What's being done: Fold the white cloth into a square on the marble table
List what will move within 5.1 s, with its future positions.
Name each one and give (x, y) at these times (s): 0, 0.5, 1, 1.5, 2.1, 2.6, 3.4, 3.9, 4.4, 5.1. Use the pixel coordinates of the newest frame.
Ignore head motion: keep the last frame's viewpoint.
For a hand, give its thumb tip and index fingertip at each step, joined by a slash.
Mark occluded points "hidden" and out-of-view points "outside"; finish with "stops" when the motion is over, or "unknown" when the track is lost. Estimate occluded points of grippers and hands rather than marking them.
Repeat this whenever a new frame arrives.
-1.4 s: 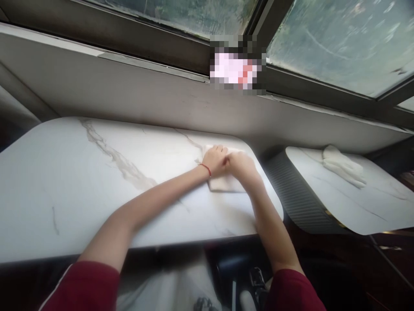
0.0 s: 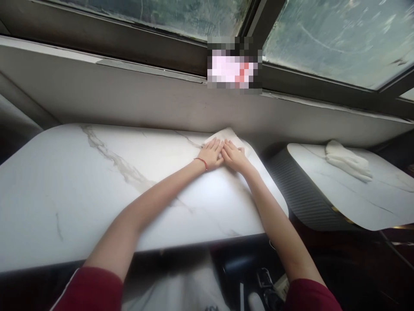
folded white cloth: (224, 147) (229, 170) (230, 200) (211, 164) (204, 149) (205, 175) (206, 203) (198, 172) (189, 146) (179, 170)
left hand: (223, 157)/(222, 143) (219, 160)/(221, 160) unknown

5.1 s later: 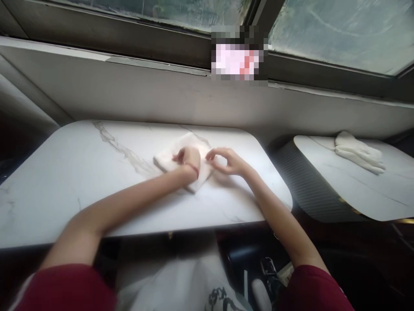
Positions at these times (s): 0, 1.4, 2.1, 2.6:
folded white cloth: (186, 161) (120, 135) (89, 137) (75, 156)
left hand: (191, 167)/(190, 168) (119, 141)/(116, 132) (86, 142)/(84, 136) (90, 161)/(85, 153)
right hand: (212, 163)/(207, 162) (125, 143)/(119, 135) (93, 144)/(86, 136) (83, 169)/(74, 155)

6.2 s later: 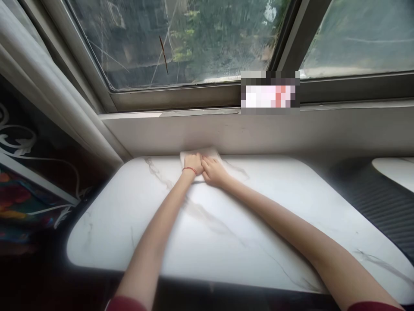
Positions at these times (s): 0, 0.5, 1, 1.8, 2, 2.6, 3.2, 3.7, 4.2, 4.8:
folded white cloth: (201, 165) (202, 165) (227, 184) (292, 235) (313, 238) (321, 199) (274, 166) (269, 162) (259, 173) (279, 229)
left hand: (202, 160)/(198, 160) (203, 164)/(199, 161) (226, 182)/(225, 178) (293, 227)/(283, 219) (313, 231)/(301, 222) (320, 190)/(310, 186) (268, 157)/(265, 159) (266, 153)/(262, 157) (261, 164)/(256, 167) (278, 215)/(273, 213)
right hand: (204, 171)/(201, 163) (206, 173)/(203, 167) (229, 188)/(226, 182) (299, 237)/(288, 221) (317, 241)/(307, 225) (325, 195)/(313, 189) (275, 161)/(268, 160) (271, 156)/(265, 154) (267, 170)/(258, 167) (282, 226)/(272, 216)

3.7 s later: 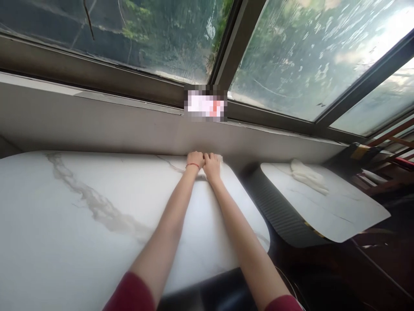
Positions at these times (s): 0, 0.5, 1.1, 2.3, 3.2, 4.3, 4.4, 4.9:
folded white cloth: (205, 166) (197, 176) (205, 226) (161, 169) (162, 168) (133, 205) (125, 195) (112, 172)
left hand: (203, 158)/(201, 161) (198, 168)/(194, 171) (206, 214)/(203, 212) (163, 157)/(160, 161) (160, 157)/(157, 159) (122, 199)/(124, 196) (111, 188)/(113, 186) (97, 179)/(102, 173)
right hand: (207, 161)/(203, 159) (202, 173)/(196, 171) (207, 224)/(201, 216) (167, 161)/(161, 159) (164, 160)/(160, 157) (126, 204)/(125, 197) (115, 193)/(117, 187) (108, 171)/(109, 168)

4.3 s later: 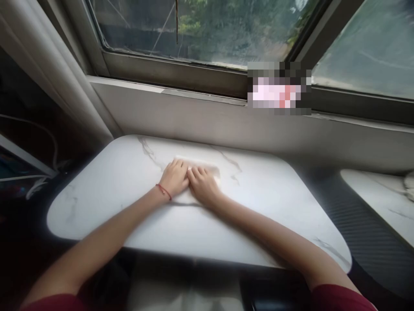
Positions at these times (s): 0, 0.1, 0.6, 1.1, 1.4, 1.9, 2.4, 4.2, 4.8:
folded white cloth: (194, 181) (188, 172) (177, 153) (176, 165) (148, 222) (133, 208) (99, 176) (179, 189) (186, 152)
left hand: (187, 174)/(187, 173) (179, 164)/(179, 163) (169, 156)/(171, 152) (165, 158)/(167, 158) (156, 183)/(159, 191) unknown
right hand: (189, 179)/(188, 174) (181, 169)/(181, 165) (174, 151)/(174, 150) (172, 162)/(170, 159) (153, 207)/(153, 208) (139, 218)/(137, 209) (115, 188)/(114, 185) unknown

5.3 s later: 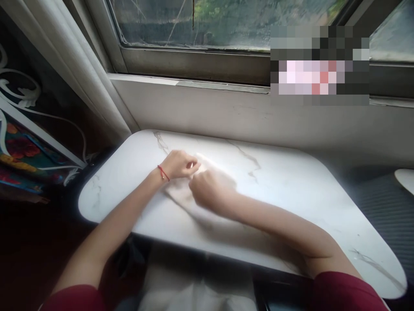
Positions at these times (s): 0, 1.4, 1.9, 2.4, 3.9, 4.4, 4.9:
folded white cloth: (202, 190) (210, 149) (200, 236) (222, 187) (253, 198) (254, 169) (266, 158)
left hand: (199, 165)/(188, 174) (201, 164)/(205, 158) (208, 193)/(205, 194) (209, 170)/(212, 172) (238, 187)/(239, 189) (237, 188)/(245, 180) (254, 174)/(256, 169)
right hand: (202, 188)/(200, 192) (213, 147)/(213, 145) (196, 223)/(201, 215) (215, 187)/(212, 172) (254, 184)/(261, 192) (251, 178)/(253, 181) (264, 167)/(266, 160)

